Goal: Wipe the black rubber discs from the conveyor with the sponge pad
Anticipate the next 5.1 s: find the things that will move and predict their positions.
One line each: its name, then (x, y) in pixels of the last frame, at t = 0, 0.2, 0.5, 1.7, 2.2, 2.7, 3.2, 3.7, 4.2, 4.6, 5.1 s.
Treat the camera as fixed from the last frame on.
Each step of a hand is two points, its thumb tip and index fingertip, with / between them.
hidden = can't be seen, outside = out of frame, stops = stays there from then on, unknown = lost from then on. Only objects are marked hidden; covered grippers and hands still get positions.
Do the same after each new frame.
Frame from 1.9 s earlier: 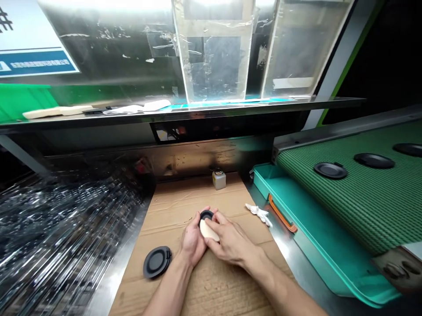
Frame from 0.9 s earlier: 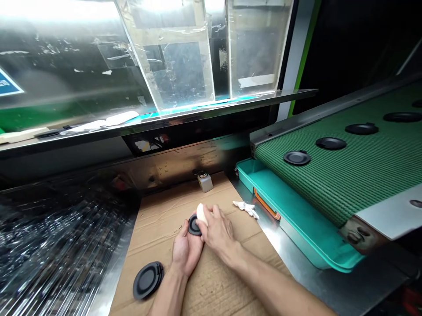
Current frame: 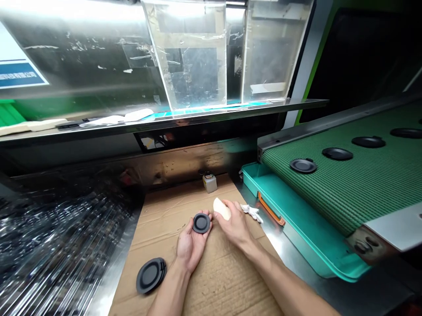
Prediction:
cream round sponge pad: (222, 209) (213, 224) (207, 228) (203, 227) (221, 213) (214, 239) (206, 223) (216, 212) (212, 233) (208, 228) (220, 216)
black rubber disc: (201, 223) (200, 224) (202, 221) (202, 225) (203, 225) (206, 225) (203, 228) (205, 225) (208, 223) (203, 233) (205, 232)
left hand: (195, 220)/(201, 212) (195, 220)/(200, 212) (198, 220)/(203, 211) (199, 220)/(205, 212) (197, 220)/(203, 213) (200, 220)/(207, 213) (200, 220)/(207, 213) (196, 221)/(204, 214) (203, 221)/(209, 215) (201, 221)/(208, 219) (200, 222)/(207, 214)
right hand: (217, 215)/(220, 203) (210, 231)/(210, 218) (205, 231)/(205, 223) (209, 220)/(212, 217) (221, 211)/(222, 209) (211, 230)/(211, 230) (210, 217)/(210, 213) (220, 210)/(218, 205) (212, 226)/(210, 226) (214, 220)/(212, 213) (224, 210)/(223, 208)

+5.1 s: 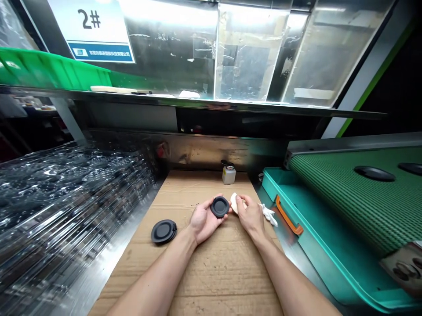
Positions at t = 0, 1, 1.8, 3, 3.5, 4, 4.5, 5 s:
cream round sponge pad: (234, 203) (234, 201) (234, 205) hidden (228, 201) (213, 207) (211, 216) (218, 210)
black rubber disc: (220, 207) (227, 212) (183, 171) hidden (181, 194) stops
black rubber disc: (375, 173) (375, 173) (375, 173) (334, 168) (208, 205) (209, 213) (207, 216) (207, 208)
left hand: (217, 198)/(223, 195) (235, 216)/(234, 208) (191, 179)/(186, 164) (360, 168)/(346, 161) (216, 200)/(213, 195) (206, 200)/(215, 199) (209, 204)/(217, 202) (203, 200)/(209, 199)
right hand: (239, 198)/(238, 198) (239, 199)/(237, 200) (238, 199)/(236, 201) (247, 196)/(241, 196) (231, 201)/(231, 192) (217, 208)/(219, 197) (216, 209)/(221, 198) (219, 208)/(218, 201)

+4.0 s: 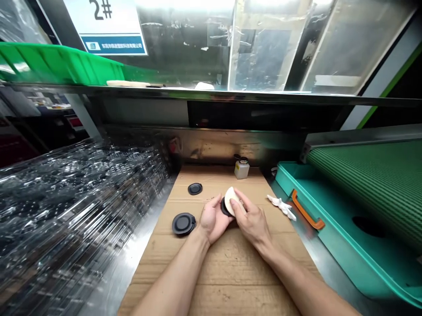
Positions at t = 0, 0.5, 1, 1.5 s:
cream round sponge pad: (231, 200) (228, 209) (235, 203) (241, 208)
right hand: (236, 201)/(236, 190) (233, 202)/(236, 191) (237, 201)/(234, 194) (238, 204)/(234, 204)

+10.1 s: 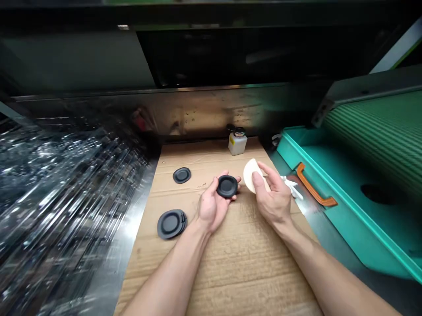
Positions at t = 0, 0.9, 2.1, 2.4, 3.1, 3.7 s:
cream round sponge pad: (253, 176) (238, 200) (250, 178) (235, 192) (251, 183) (248, 177)
black rubber disc: (227, 186) (231, 199) (239, 202) (234, 198) (252, 216) (269, 240)
left hand: (218, 180)/(228, 173) (223, 182)/(231, 178) (224, 184)/(234, 180) (223, 182)/(233, 179) (241, 197)/(234, 178) (270, 226)/(240, 182)
right hand: (256, 181)/(258, 167) (237, 191)/(230, 184) (256, 174)/(252, 167) (242, 189)/(235, 179) (257, 178)/(252, 172) (255, 179)/(251, 173)

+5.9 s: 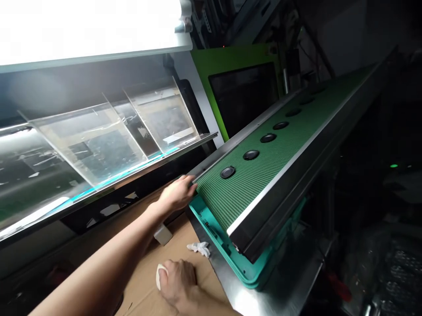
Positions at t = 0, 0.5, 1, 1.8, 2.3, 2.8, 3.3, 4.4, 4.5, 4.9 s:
cream round sponge pad: (160, 276) (163, 276) (149, 283) (145, 298) outside (145, 313) outside (138, 303) outside (163, 277)
black rubber disc: (228, 172) (200, 191) (142, 312) (141, 315) (145, 310) (141, 310) (140, 310) (140, 312) (141, 313) outside
left hand: (196, 189)/(194, 182) (197, 189)/(194, 191) (131, 307)/(139, 295) (131, 308)/(140, 295) (132, 308)/(142, 296) (131, 308)/(138, 296) (134, 308)/(140, 299) (132, 309)/(139, 296) (132, 310)/(138, 298) (125, 314)/(136, 300)
right hand: (161, 271)/(164, 275) (164, 270)/(166, 273) (149, 286)/(153, 272) (144, 300)/(151, 283) (143, 300)/(149, 283) (137, 310)/(143, 304) (142, 311)/(142, 315) (137, 313)/(140, 295) (139, 312)/(142, 293) (163, 271)/(168, 263)

